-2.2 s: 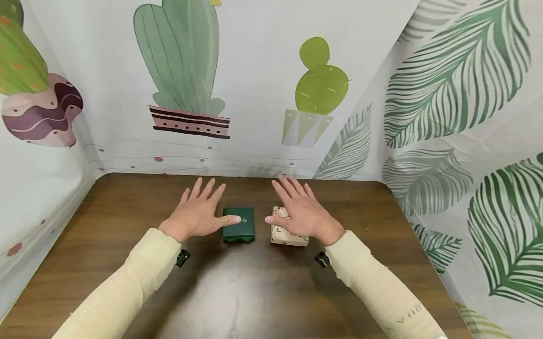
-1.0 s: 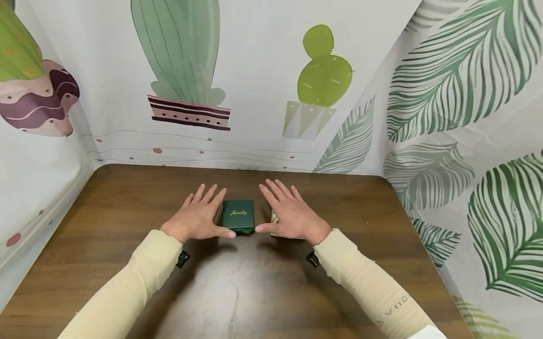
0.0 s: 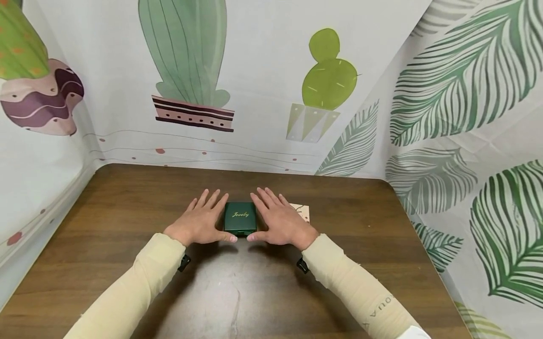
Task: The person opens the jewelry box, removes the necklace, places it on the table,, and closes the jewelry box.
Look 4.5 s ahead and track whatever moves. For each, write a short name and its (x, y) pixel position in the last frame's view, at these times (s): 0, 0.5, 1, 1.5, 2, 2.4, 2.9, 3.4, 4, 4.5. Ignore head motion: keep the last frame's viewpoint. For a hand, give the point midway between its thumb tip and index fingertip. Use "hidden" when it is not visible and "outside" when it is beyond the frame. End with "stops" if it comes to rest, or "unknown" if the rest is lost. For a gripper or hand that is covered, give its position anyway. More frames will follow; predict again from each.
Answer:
green jewelry box sleeve with gold lettering: (240, 218) (240, 218) (240, 218) (240, 218) (239, 218) (239, 217) (242, 213) (247, 209) stops

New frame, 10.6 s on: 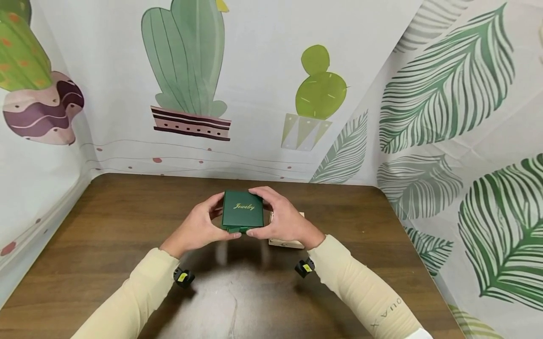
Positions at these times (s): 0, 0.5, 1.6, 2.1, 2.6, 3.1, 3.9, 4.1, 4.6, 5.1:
green jewelry box sleeve with gold lettering: (243, 210) (244, 210) (247, 210) (248, 211) (249, 212) (251, 212) (254, 213) (257, 212) stops
left hand: (238, 215) (235, 214) (230, 217) (226, 219) (222, 219) (218, 216) (216, 217) stops
right hand: (249, 212) (250, 211) (253, 211) (254, 212) (255, 213) (257, 213) (261, 214) (262, 214) stops

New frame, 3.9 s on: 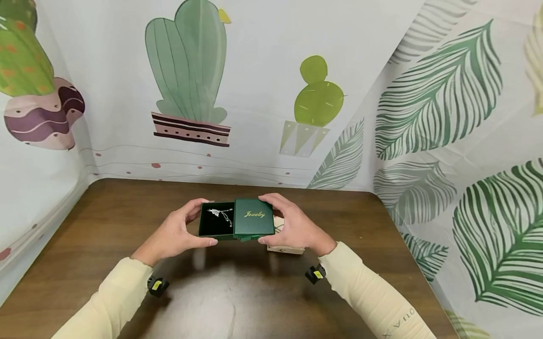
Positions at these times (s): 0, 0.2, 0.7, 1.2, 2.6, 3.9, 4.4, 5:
green box tray with silver necklace: (217, 219) (218, 220) (217, 220) (216, 221) (206, 223) (200, 231) (198, 233) (196, 234)
left hand: (215, 221) (216, 221) (215, 222) (213, 223) (202, 225) (197, 231) stops

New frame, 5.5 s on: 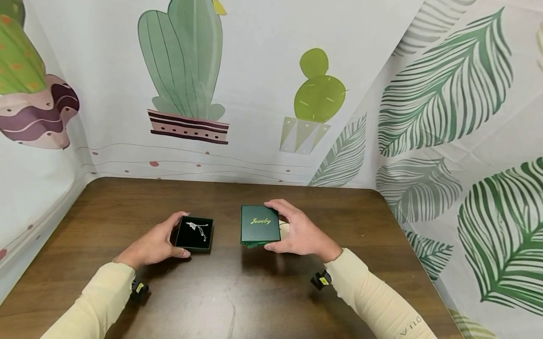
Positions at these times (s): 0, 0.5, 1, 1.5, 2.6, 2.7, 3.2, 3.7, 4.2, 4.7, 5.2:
green jewelry box sleeve with gold lettering: (260, 225) (261, 226) (260, 227) (258, 227) (255, 220) (253, 220) (247, 220) (247, 223) (246, 224) (244, 227) (243, 229)
right hand: (265, 226) (266, 227) (265, 229) (264, 229) (261, 221) (259, 220) (253, 221) (253, 224) (253, 225) (251, 228) (250, 230)

